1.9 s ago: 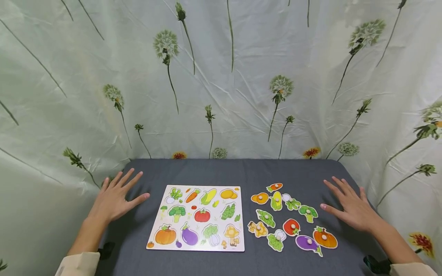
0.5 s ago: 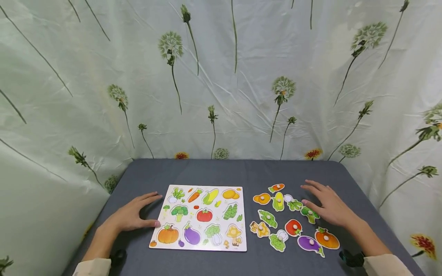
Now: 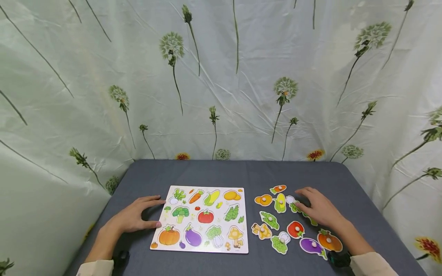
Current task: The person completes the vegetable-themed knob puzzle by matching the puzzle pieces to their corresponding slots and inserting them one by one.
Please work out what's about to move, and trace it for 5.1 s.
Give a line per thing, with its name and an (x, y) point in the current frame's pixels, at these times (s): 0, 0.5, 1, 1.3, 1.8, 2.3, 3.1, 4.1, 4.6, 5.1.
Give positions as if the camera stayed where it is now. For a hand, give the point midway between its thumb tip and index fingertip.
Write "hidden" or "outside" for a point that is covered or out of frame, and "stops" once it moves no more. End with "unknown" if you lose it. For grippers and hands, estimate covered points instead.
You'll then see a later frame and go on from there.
white radish puzzle piece with green leaves: (293, 203) (293, 203) (293, 203) (293, 201) (295, 193) (272, 187) (241, 184) (189, 193) (176, 198) (175, 197)
right hand: (293, 201) (291, 205) (293, 207) (294, 205) (294, 196) (274, 190) (241, 187) (188, 196) (174, 199) (173, 198)

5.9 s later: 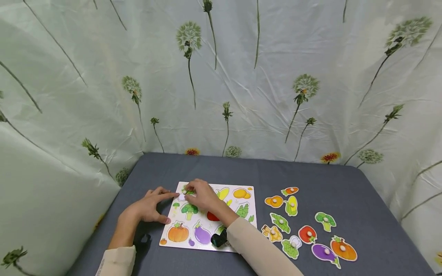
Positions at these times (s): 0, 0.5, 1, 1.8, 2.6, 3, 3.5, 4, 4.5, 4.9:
orange carrot puzzle piece: (290, 191) (290, 191) (290, 191) hidden (291, 191) (291, 191) (291, 189) (299, 187) (295, 187) (286, 186)
right hand: (183, 195) (200, 192) (224, 189) (273, 186) (289, 191) (290, 191) (291, 192) (298, 189) (294, 190) (284, 189)

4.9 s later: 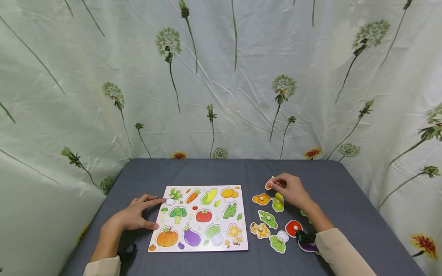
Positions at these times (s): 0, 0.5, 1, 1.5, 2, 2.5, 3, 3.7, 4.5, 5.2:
orange carrot puzzle piece: (271, 183) (257, 182) (244, 182) (227, 182) (215, 185) (203, 189) (194, 193) stops
right hand: (270, 186) (256, 184) (243, 184) (226, 185) (211, 188) (200, 192) (191, 194) (187, 198) (188, 200) (200, 196)

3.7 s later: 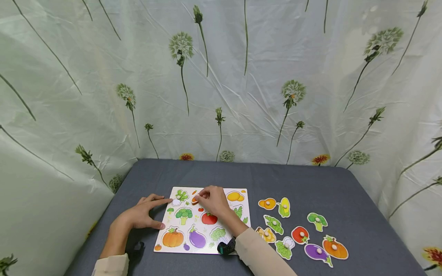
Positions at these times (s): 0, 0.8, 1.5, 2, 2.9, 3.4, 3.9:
right hand: (194, 199) (194, 201) (207, 197) (222, 196) (269, 200) (280, 205) (283, 208)

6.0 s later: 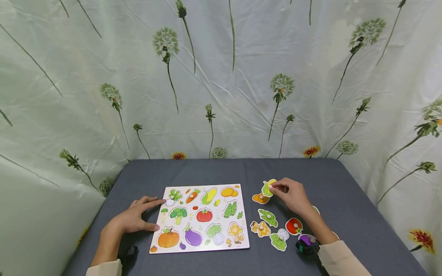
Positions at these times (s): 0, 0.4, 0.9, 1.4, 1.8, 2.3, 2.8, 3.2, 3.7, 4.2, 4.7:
yellow corn puzzle piece: (269, 188) (261, 184) (247, 183) (235, 184) (226, 186) (215, 191) (209, 195) stops
right hand: (270, 190) (261, 186) (246, 185) (234, 185) (225, 187) (215, 192) (208, 195) (206, 197) (206, 198) (207, 198) (210, 196)

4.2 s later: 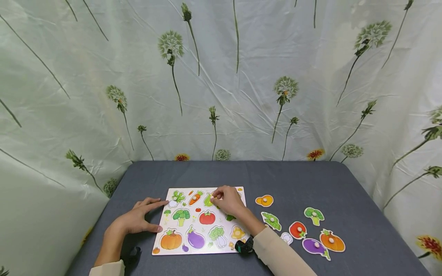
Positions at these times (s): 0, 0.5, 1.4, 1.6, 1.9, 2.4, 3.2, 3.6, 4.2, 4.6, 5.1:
orange-brown potato puzzle piece: (264, 201) (264, 201) (264, 201) (264, 201) (264, 201) (264, 201) (264, 201) (264, 200) (262, 192) (255, 188) (244, 187)
right hand: (209, 200) (213, 197) (241, 194) (248, 194) (257, 197) (263, 201) (263, 202) (263, 201) (262, 194) (254, 190) (243, 190)

